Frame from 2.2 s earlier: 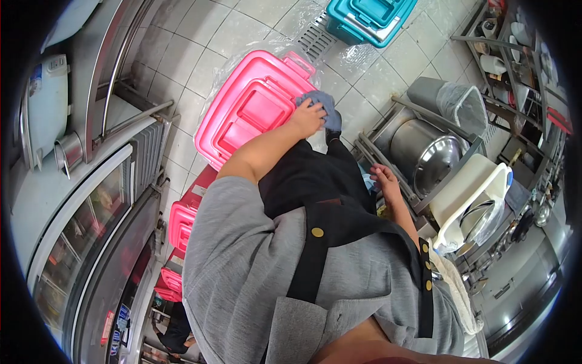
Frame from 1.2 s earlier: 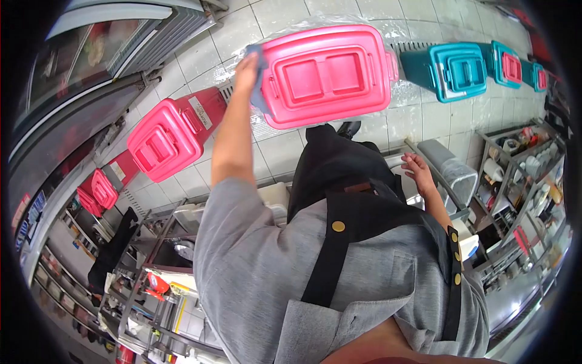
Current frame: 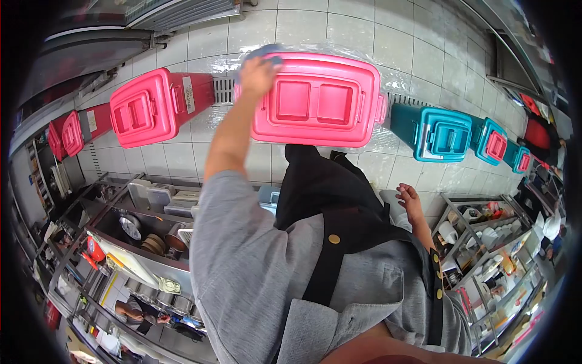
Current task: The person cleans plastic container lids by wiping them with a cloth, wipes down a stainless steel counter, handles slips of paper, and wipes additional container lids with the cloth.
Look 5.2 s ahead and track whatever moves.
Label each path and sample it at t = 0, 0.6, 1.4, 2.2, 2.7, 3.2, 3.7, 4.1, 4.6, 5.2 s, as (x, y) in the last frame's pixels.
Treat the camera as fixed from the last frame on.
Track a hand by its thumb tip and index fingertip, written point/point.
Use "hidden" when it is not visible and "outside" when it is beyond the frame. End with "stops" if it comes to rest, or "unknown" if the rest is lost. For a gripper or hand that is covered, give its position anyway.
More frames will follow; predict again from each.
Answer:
blue-gray cleaning cloth: (262, 57) (291, 67) (265, 83) (283, 102) (296, 119) (288, 91) (302, 105) (304, 100) (329, 106) (341, 108)
left hand: (278, 68)/(270, 65) (295, 59)/(288, 58) (282, 87)/(268, 82) (287, 112)/(285, 106) (290, 115)/(289, 111) (298, 96)/(290, 90) (300, 113)/(301, 107) (310, 108)/(312, 108) (330, 121)/(326, 116) (340, 102)/(342, 99)
right hand: (402, 188)/(400, 185) (400, 182)/(399, 179) (413, 181)/(412, 178) (424, 197)/(423, 194) (424, 201)/(423, 198) (432, 202)/(430, 200) (428, 198)/(427, 195) (425, 200)/(425, 196) (421, 210)/(420, 207) (419, 218)/(418, 216)

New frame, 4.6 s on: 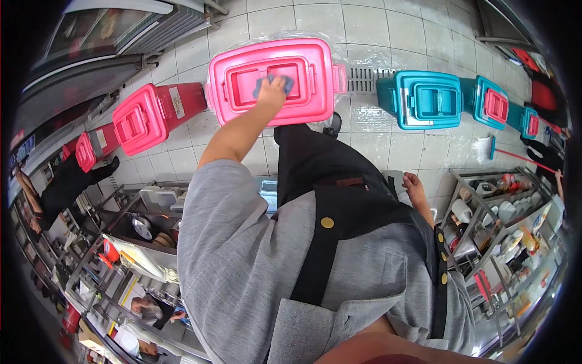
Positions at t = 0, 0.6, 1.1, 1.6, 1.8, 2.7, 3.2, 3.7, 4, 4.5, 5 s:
blue-gray cleaning cloth: (276, 85) (275, 81) (296, 94) (316, 98) (315, 63) (230, 64) (225, 109) (323, 113) (318, 107) (272, 114) (205, 87)
left hand: (279, 97)/(277, 94) (271, 75)/(276, 72) (293, 89)/(294, 88) (311, 102)/(316, 100) (313, 76)/(318, 72) (226, 79)/(229, 66) (231, 114)/(225, 108) (331, 122)/(326, 116) (314, 117)/(322, 108) (269, 121)/(277, 113) (210, 88)/(207, 83)
right hand: (404, 177)/(404, 175) (404, 188)/(404, 186) (400, 188)/(400, 185) (384, 199)/(383, 197) (371, 202)/(372, 200) (374, 181)/(375, 178) (395, 174)/(396, 171) (409, 181)/(409, 178) (417, 181)/(417, 179) (417, 175)/(416, 173) (415, 176)/(415, 174)

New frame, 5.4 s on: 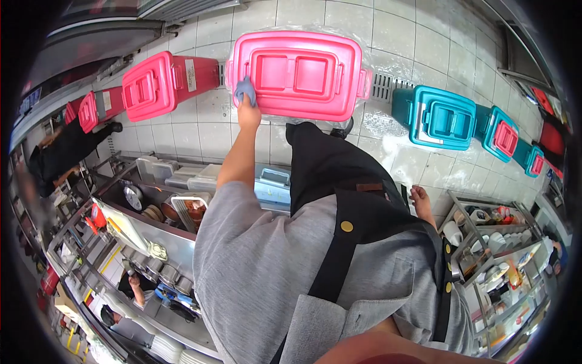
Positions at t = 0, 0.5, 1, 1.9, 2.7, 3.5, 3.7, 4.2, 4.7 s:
blue-gray cleaning cloth: (245, 91) (248, 117) (251, 42) (345, 47) (350, 58) (312, 120) (322, 107) (274, 58) (300, 80)
left hand: (251, 105)/(246, 89) (246, 116)/(243, 105) (255, 53)/(249, 44) (352, 52)/(355, 47) (356, 81)/(357, 76) (325, 120)/(333, 102) (334, 115)/(333, 100) (285, 67)/(281, 60) (326, 80)/(317, 79)
right hand: (412, 190)/(412, 188) (412, 187)/(411, 185) (413, 199)/(413, 197) (397, 204)/(397, 201) (402, 205)/(401, 203) (406, 196)/(405, 194) (412, 191)/(413, 189) (416, 186)/(416, 185) (409, 175)/(409, 173)

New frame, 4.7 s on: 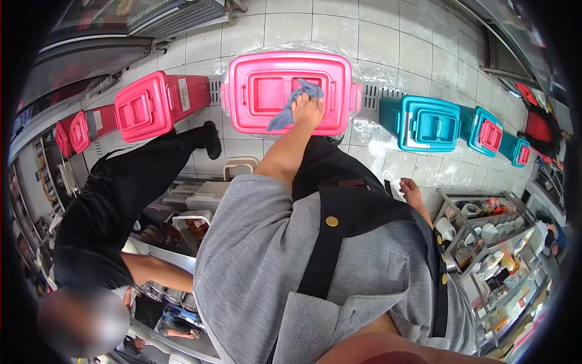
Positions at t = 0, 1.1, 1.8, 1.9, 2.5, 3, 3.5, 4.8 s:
blue-gray cleaning cloth: (298, 101) (418, 143) (481, 102) (486, 105) (466, 128) (458, 149) (452, 157) (411, 126)
left hand: (323, 101)/(313, 99) (416, 145)/(423, 136) (489, 105)/(482, 108) (488, 112)/(483, 111) (461, 127)/(464, 128) (444, 157)/(445, 157) (447, 151)/(448, 157) (414, 108)/(411, 112)
right hand: (401, 183)/(401, 180) (417, 212)/(415, 211) (426, 176)/(418, 175) (431, 152)/(421, 151) (390, 122)/(383, 119) (382, 110)/(375, 107) (366, 109)/(359, 105) (425, 149)/(424, 155)

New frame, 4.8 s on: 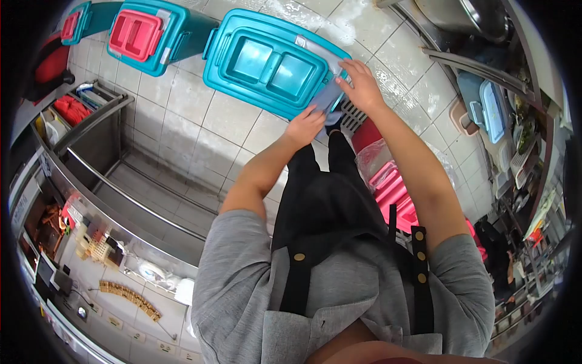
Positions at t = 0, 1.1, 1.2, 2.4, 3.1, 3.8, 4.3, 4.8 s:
blue-gray cleaning cloth: (328, 98) (282, 121) (314, 130) (225, 86) (248, 45) (273, 57) (296, 86) (302, 87)
left hand: (319, 129)/(323, 122) (311, 118)/(292, 116) (320, 129)/(310, 127) (223, 78)/(223, 80) (267, 45)/(256, 50) (280, 83)/(280, 78) (286, 91)/(296, 86) (291, 84)/(294, 74)
right hand: (342, 79)/(345, 65) (309, 84)/(327, 92) (312, 84)/(332, 86) (384, 145)/(385, 140) (383, 157)/(383, 151) (382, 167)/(383, 162) (387, 175)/(387, 171) (399, 175)/(399, 170)

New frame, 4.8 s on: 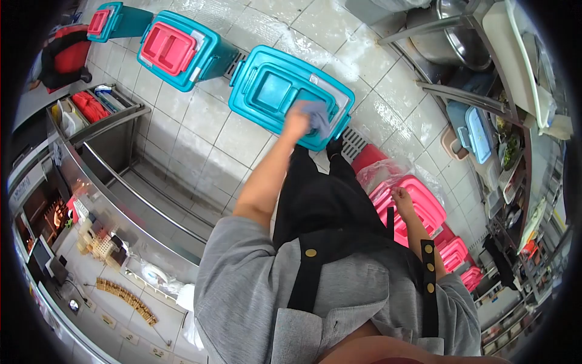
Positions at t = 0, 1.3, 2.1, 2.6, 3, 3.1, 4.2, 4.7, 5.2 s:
blue-gray cleaning cloth: (315, 116) (222, 103) (135, 55) (161, 87) (135, 35) (149, 17) (166, 21) (157, 18) (201, 36)
left hand: (306, 112)/(309, 105) (214, 111)/(220, 107) (140, 55)/(137, 60) (148, 91)/(161, 85) (144, 20)/(145, 24) (158, 9)/(160, 9) (178, 32)/(180, 27) (161, 14)/(160, 10) (196, 53)/(201, 50)
right hand: (391, 191)/(392, 187) (318, 164)/(322, 162) (235, 112)/(244, 112) (256, 102)/(264, 102) (222, 92)/(231, 93) (215, 88)/(224, 89) (223, 111)/(231, 114) (246, 137)/(253, 140) (245, 140)/(251, 142)

